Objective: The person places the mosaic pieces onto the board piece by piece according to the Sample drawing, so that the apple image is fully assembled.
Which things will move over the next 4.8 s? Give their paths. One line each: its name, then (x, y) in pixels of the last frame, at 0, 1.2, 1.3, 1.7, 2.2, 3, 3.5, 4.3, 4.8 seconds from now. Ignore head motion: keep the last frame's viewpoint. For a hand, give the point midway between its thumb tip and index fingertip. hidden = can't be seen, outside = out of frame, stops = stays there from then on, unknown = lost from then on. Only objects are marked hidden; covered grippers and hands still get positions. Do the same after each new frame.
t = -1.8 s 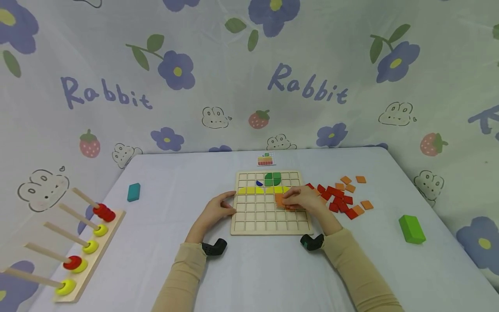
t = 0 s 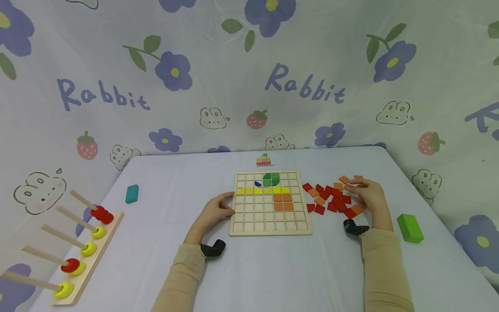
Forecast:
orange square tile: (349, 187) (292, 184) (284, 190) (269, 197) stops
orange square tile: (338, 185) (338, 185) (338, 185) (338, 185) (338, 185) (338, 185) (338, 186) (337, 187) (314, 179)
right hand: (347, 185) (289, 187) (282, 192) (266, 201) (263, 204) (267, 198) (319, 179) (337, 184) (315, 176)

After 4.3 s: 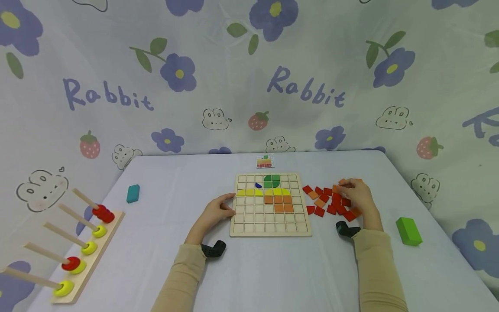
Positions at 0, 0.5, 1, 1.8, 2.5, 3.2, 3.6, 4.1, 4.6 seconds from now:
orange square tile: (337, 189) (315, 181) (279, 194) (269, 207) stops
orange square tile: (313, 194) (313, 194) (313, 194) (313, 194) (313, 194) (313, 194) (312, 194) (302, 189) (271, 194)
right hand: (337, 187) (315, 178) (278, 194) (266, 207) (282, 192) (310, 194) (310, 194) (298, 186) (267, 194)

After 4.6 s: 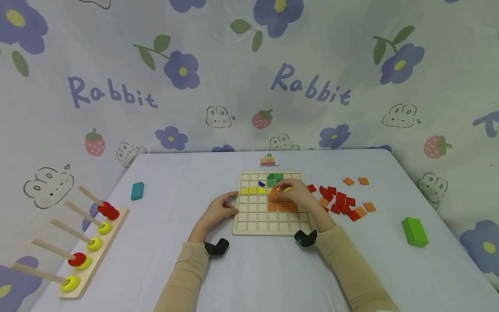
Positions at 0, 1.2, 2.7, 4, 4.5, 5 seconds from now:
orange square tile: (274, 193) (262, 198) stops
orange square tile: (324, 202) (324, 202) (317, 194) (263, 204) stops
right hand: (271, 192) (272, 188) (315, 195) (259, 204) (258, 206) (308, 185)

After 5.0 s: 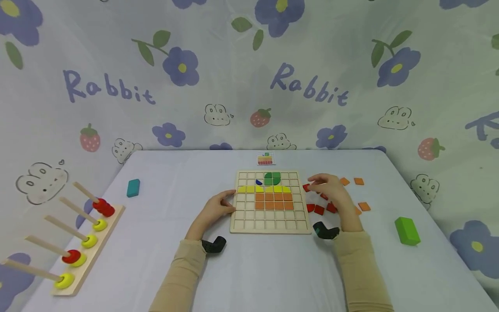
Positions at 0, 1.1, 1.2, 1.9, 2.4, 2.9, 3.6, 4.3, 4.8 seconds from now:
orange square tile: (364, 206) (357, 201) (356, 200) (353, 190) (287, 183) (256, 193) (250, 197) stops
right hand: (305, 184) (359, 201) (357, 200) (351, 189) (283, 181) (251, 191) (247, 195) (318, 176) (344, 180)

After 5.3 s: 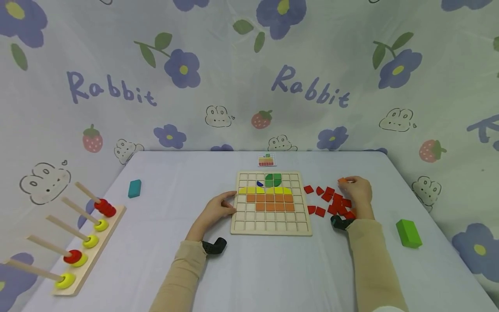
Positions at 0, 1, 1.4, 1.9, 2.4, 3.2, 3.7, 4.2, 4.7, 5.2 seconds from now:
orange square tile: (342, 181) (252, 199) (251, 205) stops
orange square tile: (360, 183) (360, 183) (360, 183) (360, 183) (360, 183) (360, 183) (361, 183) (359, 184) (288, 178) (243, 195)
right hand: (342, 182) (253, 197) (247, 205) (246, 207) (280, 184) (359, 179) (362, 184) (357, 184) (285, 176) (240, 193)

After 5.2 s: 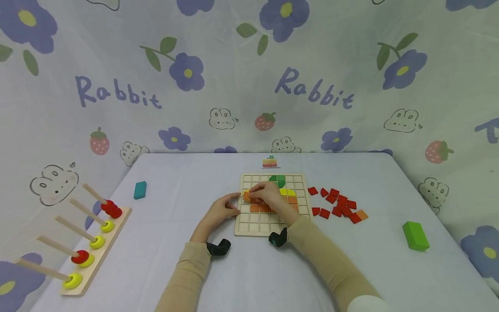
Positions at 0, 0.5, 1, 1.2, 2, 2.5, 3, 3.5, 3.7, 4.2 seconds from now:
orange square tile: (362, 215) (362, 215) (362, 215) (362, 215) (364, 214) (362, 201) (290, 190) (256, 194) (253, 195) (245, 205)
right hand: (244, 195) (243, 199) (268, 188) (301, 185) (357, 217) (355, 200) (283, 190) (248, 195) (246, 194) (241, 202)

